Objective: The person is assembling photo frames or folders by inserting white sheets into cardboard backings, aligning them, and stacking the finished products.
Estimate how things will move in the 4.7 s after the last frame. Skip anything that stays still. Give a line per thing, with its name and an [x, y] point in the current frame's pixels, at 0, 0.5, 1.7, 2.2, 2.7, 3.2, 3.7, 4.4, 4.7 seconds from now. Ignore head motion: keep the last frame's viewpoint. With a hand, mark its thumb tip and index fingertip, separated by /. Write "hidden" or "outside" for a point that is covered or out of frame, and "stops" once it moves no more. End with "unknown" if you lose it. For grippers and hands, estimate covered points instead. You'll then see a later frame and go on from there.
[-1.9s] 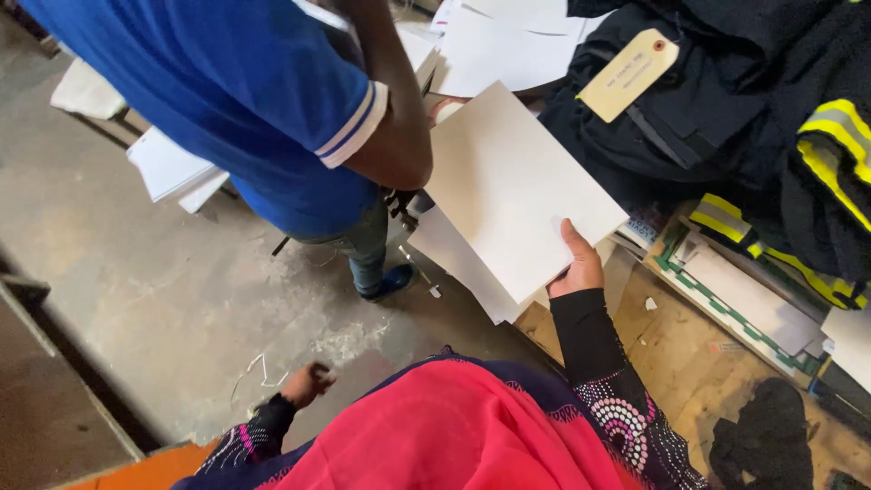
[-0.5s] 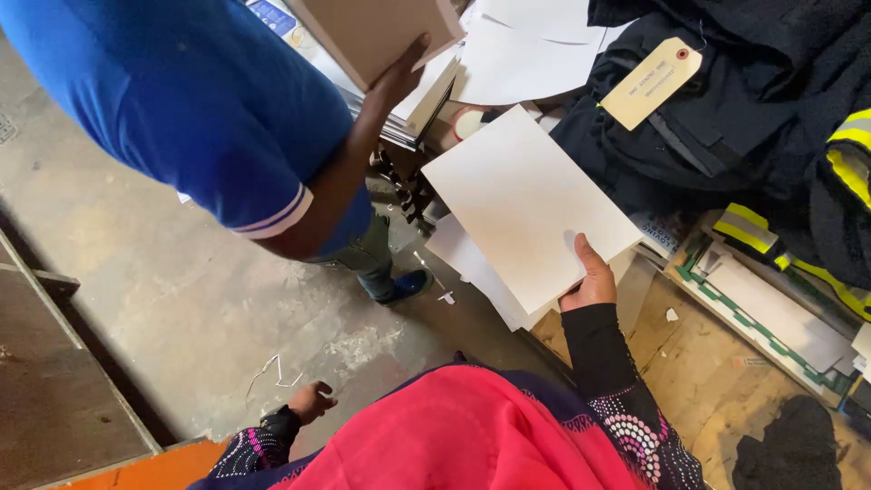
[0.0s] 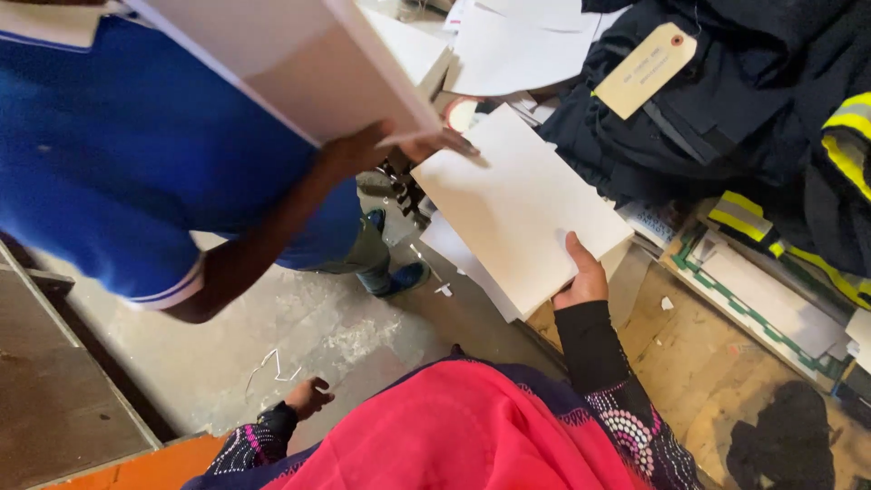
small batch of white boards: [523, 208] [447, 106] hidden hidden hidden hidden hidden hidden hidden
thick stack of white-edged cardboard backings: [293, 61] [293, 61] [327, 78] [310, 103] [362, 134] [357, 174] outside outside outside
left hand: [336, 395]/[328, 389] [338, 393]/[332, 386] [399, 350]/[407, 320] [408, 268]/[412, 236] [441, 242]/[443, 208] [409, 123]/[322, 1] [542, 263]/[503, 216] [656, 367]/[646, 287] [668, 364]/[714, 346]
right hand: [572, 236]/[563, 230] [536, 222]/[516, 210] [402, 151]/[407, 137] [447, 188]/[475, 171] [476, 198]/[494, 176] [501, 225]/[523, 201] [687, 351]/[716, 324] [746, 444]/[813, 422] [776, 444]/[800, 419]

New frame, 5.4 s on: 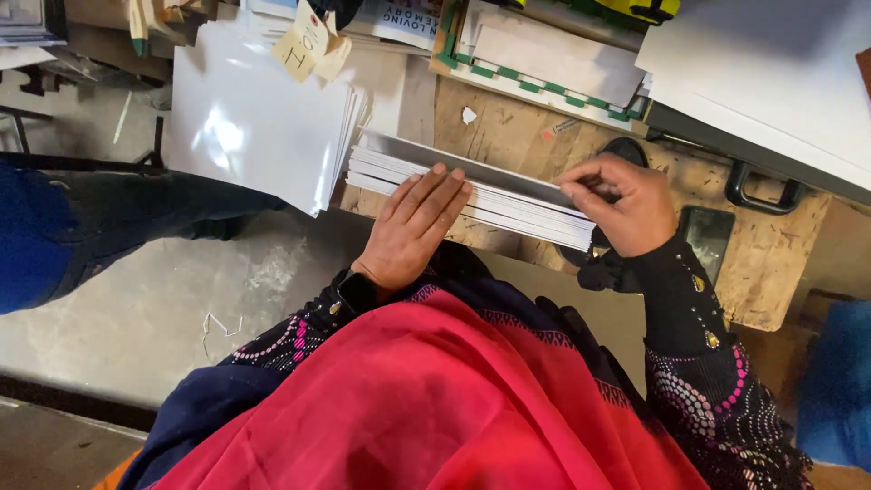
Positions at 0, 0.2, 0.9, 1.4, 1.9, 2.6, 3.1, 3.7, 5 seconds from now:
thick stack of white-edged cardboard backings: [474, 195] [470, 189] [466, 182] [469, 187] [466, 187] [463, 193] [463, 192] [464, 189] [457, 204]
left hand: [453, 214]/[473, 187] [451, 220]/[470, 196] [449, 217]/[469, 198] [449, 223]/[467, 207] [453, 222]/[466, 209] [449, 227]/[464, 216] [449, 227]/[463, 216] [449, 227]/[462, 216] [445, 243]/[458, 236]
right hand: [568, 183]/[562, 173] [577, 167]/[558, 165] [547, 209]/[554, 152] [570, 163]/[557, 152] [541, 215]/[546, 158] [533, 232]/[538, 182] [538, 231]/[536, 183] [560, 176]/[549, 162] [522, 246]/[524, 201]

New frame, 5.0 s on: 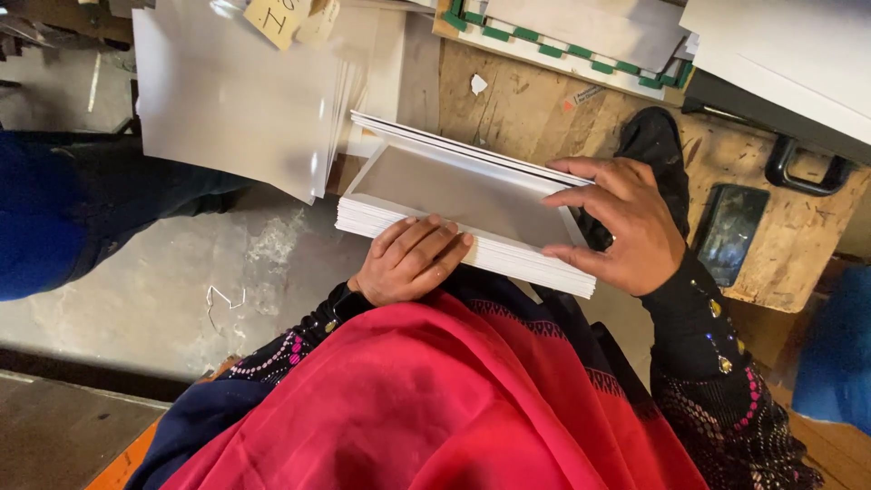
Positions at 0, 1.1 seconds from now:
right hand: [543, 252]/[547, 202] [589, 185]/[560, 178]

